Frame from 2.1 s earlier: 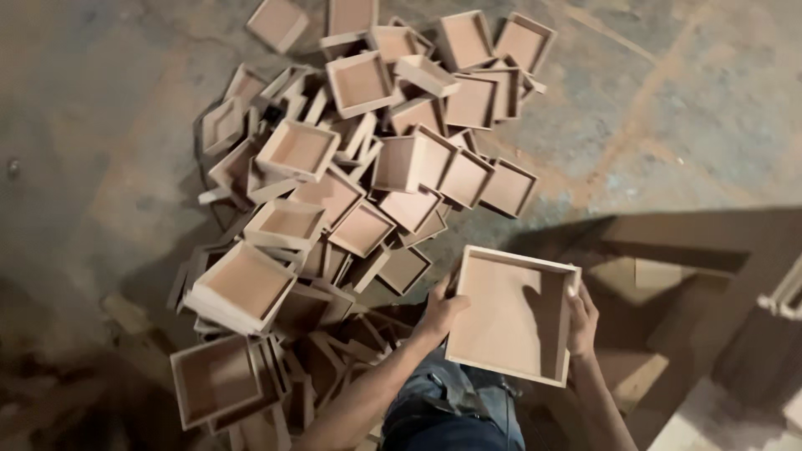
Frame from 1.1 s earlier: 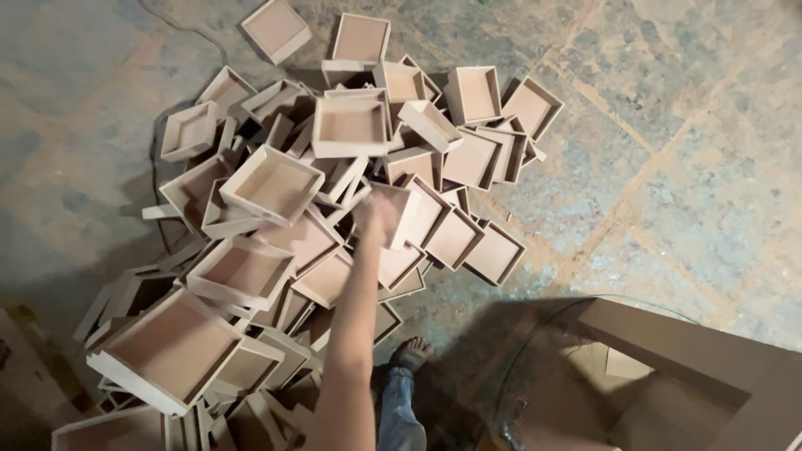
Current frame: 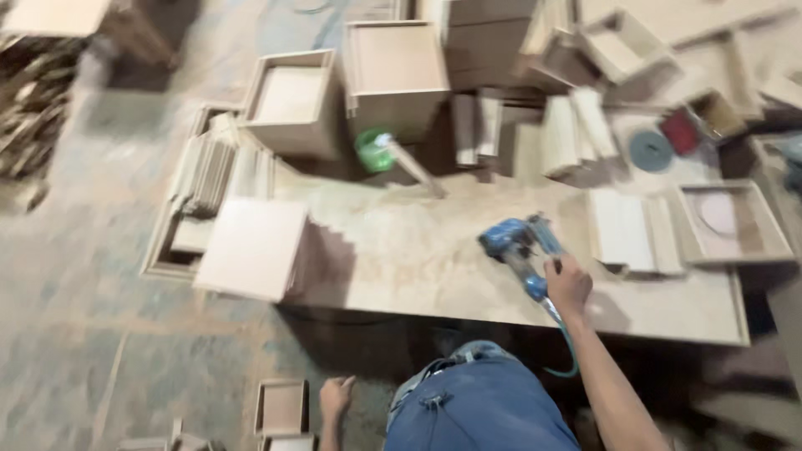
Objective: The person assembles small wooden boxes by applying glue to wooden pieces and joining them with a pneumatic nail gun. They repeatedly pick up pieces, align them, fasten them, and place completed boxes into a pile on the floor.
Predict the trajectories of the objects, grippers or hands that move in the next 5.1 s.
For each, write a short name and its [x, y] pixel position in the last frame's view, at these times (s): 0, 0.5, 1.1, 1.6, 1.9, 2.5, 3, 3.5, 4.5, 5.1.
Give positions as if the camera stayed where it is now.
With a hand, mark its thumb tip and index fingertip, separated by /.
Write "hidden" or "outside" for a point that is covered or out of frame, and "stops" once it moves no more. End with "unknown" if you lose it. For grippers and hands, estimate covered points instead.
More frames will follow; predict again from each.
grooved wooden strip: hidden hidden hidden hidden [639, 222] [634, 218] [617, 208] [326, 245] [379, 208] [372, 222]
wooden glue spreader stick: [411, 164] [411, 164] [411, 164] [411, 164] [411, 164] [411, 164] [411, 164] [411, 164] [416, 197] [412, 219]
left hand: [357, 366]/[350, 375] [399, 324]/[398, 333] [411, 314]/[407, 316] [377, 341]/[373, 344] [384, 387]/[386, 381] [374, 350]/[372, 345] [367, 306]/[363, 298] [334, 228]/[300, 225] [378, 226]/[380, 193] [375, 237]/[380, 201]
right hand: [545, 259]/[552, 255] [592, 257]/[623, 246] [592, 251]/[625, 243] [599, 248]/[637, 248] [606, 246]/[650, 250] [597, 243]/[618, 240] [619, 215]/[635, 209] [391, 238]/[383, 222] [427, 224]/[420, 195] [431, 246]/[423, 221]

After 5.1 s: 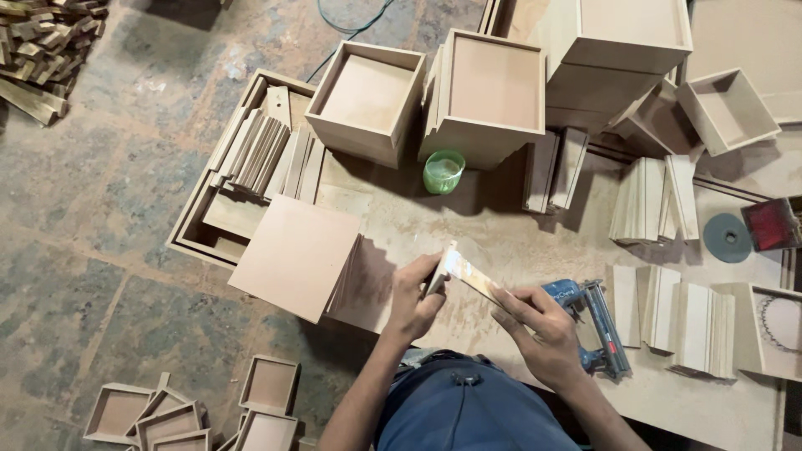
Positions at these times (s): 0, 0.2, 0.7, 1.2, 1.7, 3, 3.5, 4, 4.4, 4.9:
grooved wooden strip: [437, 274] [438, 274] [441, 277] [397, 255] [405, 257] [392, 266] [455, 296] [453, 307] [461, 310] [461, 310]
wooden glue spreader stick: [482, 284] [498, 286] [490, 283] [498, 279] [469, 285] [497, 301] [620, 324] [606, 314] [547, 290] [488, 257]
left hand: [437, 292]/[450, 253] [434, 292]/[444, 253] [434, 296]/[446, 254] [368, 239]/[392, 232] [385, 252]/[396, 237] [383, 255]/[385, 243] [468, 314]/[472, 287] [451, 316]/[466, 295] [423, 309]/[412, 311] [275, 167]/[266, 164]
right hand: [495, 317]/[493, 288] [510, 317]/[509, 289] [508, 314]/[504, 289] [504, 322]/[503, 282] [474, 321]/[479, 284] [501, 338]/[508, 314] [603, 354]/[621, 331] [596, 340]/[600, 319] [544, 305]/[533, 309] [493, 278]/[491, 265]

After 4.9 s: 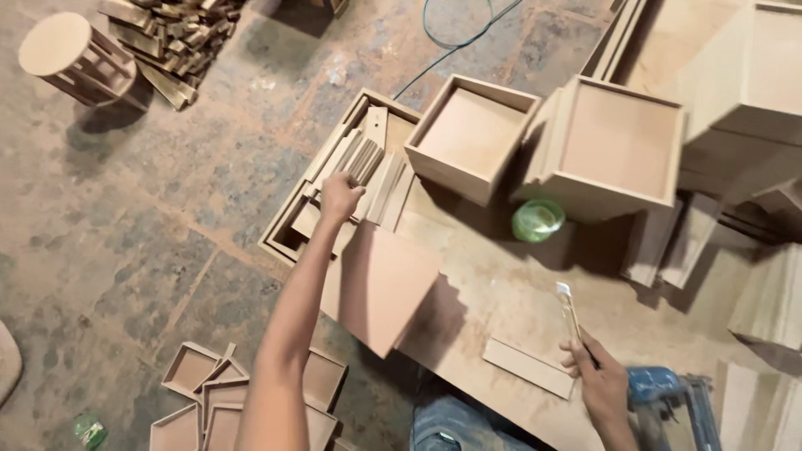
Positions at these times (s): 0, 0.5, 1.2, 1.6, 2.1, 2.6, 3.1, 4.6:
wooden glue spreader stick: [573, 321] [566, 265] [586, 240] [569, 271] [567, 330] [589, 397] [587, 390] [594, 389]
grooved wooden strip: [363, 169] [387, 193] [296, 246] [390, 349] [491, 358] [527, 390] [532, 389] [493, 338]
left hand: [366, 187]/[358, 182] [403, 189]/[395, 187] [302, 251]/[296, 226] [385, 340]/[394, 320] [497, 353]/[487, 357] [537, 386]/[525, 383] [534, 389]/[525, 387] [470, 317]/[482, 320]
right hand: [576, 346]/[575, 330] [566, 289]/[572, 272] [571, 239]/[565, 234] [579, 276]/[574, 271] [595, 375]/[593, 349] [624, 444]/[625, 425] [626, 448]/[628, 421] [621, 447]/[625, 417]

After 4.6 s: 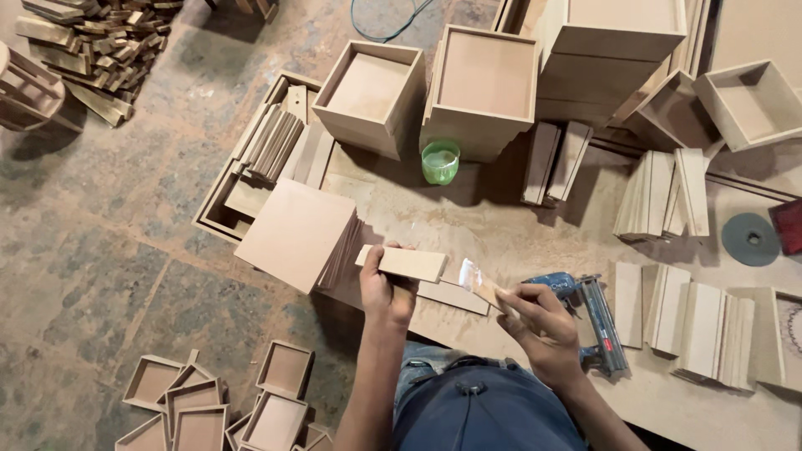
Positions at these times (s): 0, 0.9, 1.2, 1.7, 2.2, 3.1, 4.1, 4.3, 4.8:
wooden glue spreader stick: [489, 288] [472, 296] [487, 267] [467, 171] [465, 177] [475, 186] stops
grooved wooden strip: [402, 262] [410, 270] [397, 275] [350, 307] [371, 289] [458, 264] stops
thin square MDF panel: [296, 234] [296, 234] [296, 234] [296, 234] [296, 234] [296, 234] [301, 235] [297, 237] [385, 262]
left hand: [381, 247]/[391, 247] [389, 259]/[398, 259] [377, 270]/[385, 265] [350, 308]/[341, 293] [388, 290]/[375, 283] [469, 270]/[474, 252] [268, 253]/[262, 250] [265, 252]/[260, 251] [337, 283]/[333, 275]
right hand: [502, 321]/[501, 294] [491, 327]/[486, 300] [494, 296]/[497, 273] [464, 182]/[474, 167] [468, 201]/[482, 179] [506, 349]/[512, 335] [331, 284]/[338, 274] [330, 279]/[338, 268] [435, 303]/[441, 297]

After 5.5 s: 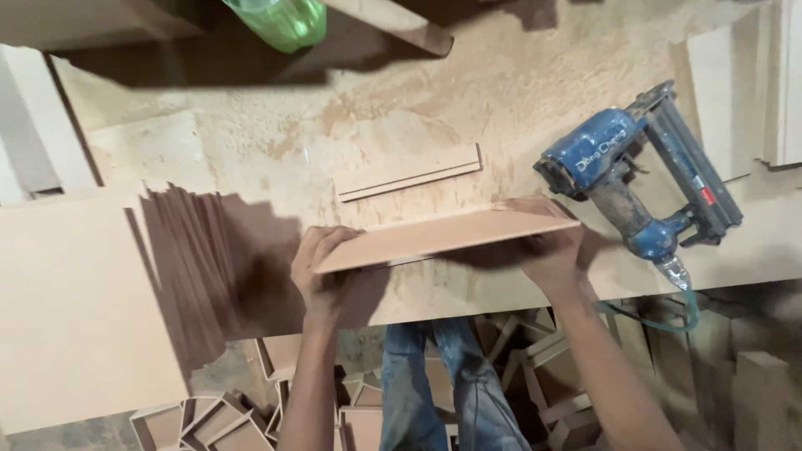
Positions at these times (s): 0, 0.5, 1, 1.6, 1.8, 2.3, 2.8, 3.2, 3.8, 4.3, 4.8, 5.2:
grooved wooden strip: [410, 174] [410, 174] [410, 174] [410, 174] [410, 174] [410, 174] [410, 174] [410, 174] [417, 116] [480, 380] [406, 278] [416, 272]
thin square MDF panel: [445, 237] [433, 235] [416, 249] [415, 260] [429, 256] [435, 260] [435, 260] [435, 260] [435, 260] [435, 260] [450, 226] [449, 229]
left hand: [364, 250]/[352, 234] [357, 261]/[352, 235] [370, 259]/[359, 234] [362, 247]/[357, 229] [344, 237]/[340, 217] [375, 339]/[379, 330] [283, 321]/[293, 304] [287, 373]/[282, 356] [240, 355]/[231, 339] [433, 366]/[490, 328] [403, 313]/[421, 241] [405, 304]/[436, 250]
right hand: [502, 231]/[505, 208] [516, 225]/[507, 205] [502, 218]/[505, 208] [510, 232]/[504, 199] [523, 227]/[525, 188] [575, 305]/[578, 289] [578, 70]/[584, 43] [431, 91]/[426, 58] [428, 138]/[435, 105] [507, 323]/[478, 330] [508, 249]/[510, 199] [501, 248]/[490, 218]

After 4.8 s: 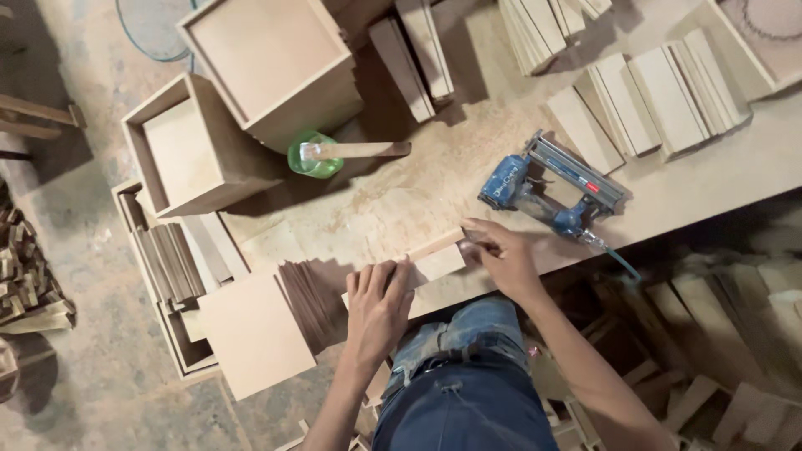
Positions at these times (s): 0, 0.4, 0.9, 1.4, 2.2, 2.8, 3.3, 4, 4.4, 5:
grooved wooden strip: [405, 277] [411, 272] [412, 269] [412, 267] [412, 267] [412, 266] [420, 260] [440, 234] [444, 229] [440, 238]
thin square MDF panel: [432, 247] [431, 248] [432, 246] [431, 246] [432, 246] [434, 243] [437, 239] [415, 240] [422, 235] hidden
left hand: [410, 296]/[406, 257] [412, 292]/[416, 260] [412, 289]/[419, 261] [413, 286]/[421, 260] [413, 282]/[423, 256] [411, 280]/[425, 255] [424, 271]/[432, 249] [454, 240]/[456, 233] [470, 232]/[452, 226] [456, 203]/[453, 206]
right hand: [475, 252]/[466, 222] [470, 252]/[455, 237] [467, 252]/[456, 238] [467, 252]/[458, 237] [475, 249]/[462, 235] [477, 248]/[464, 235] [493, 234]/[481, 221] [514, 202]/[507, 195] [517, 197]/[511, 191] [508, 211]/[498, 204]

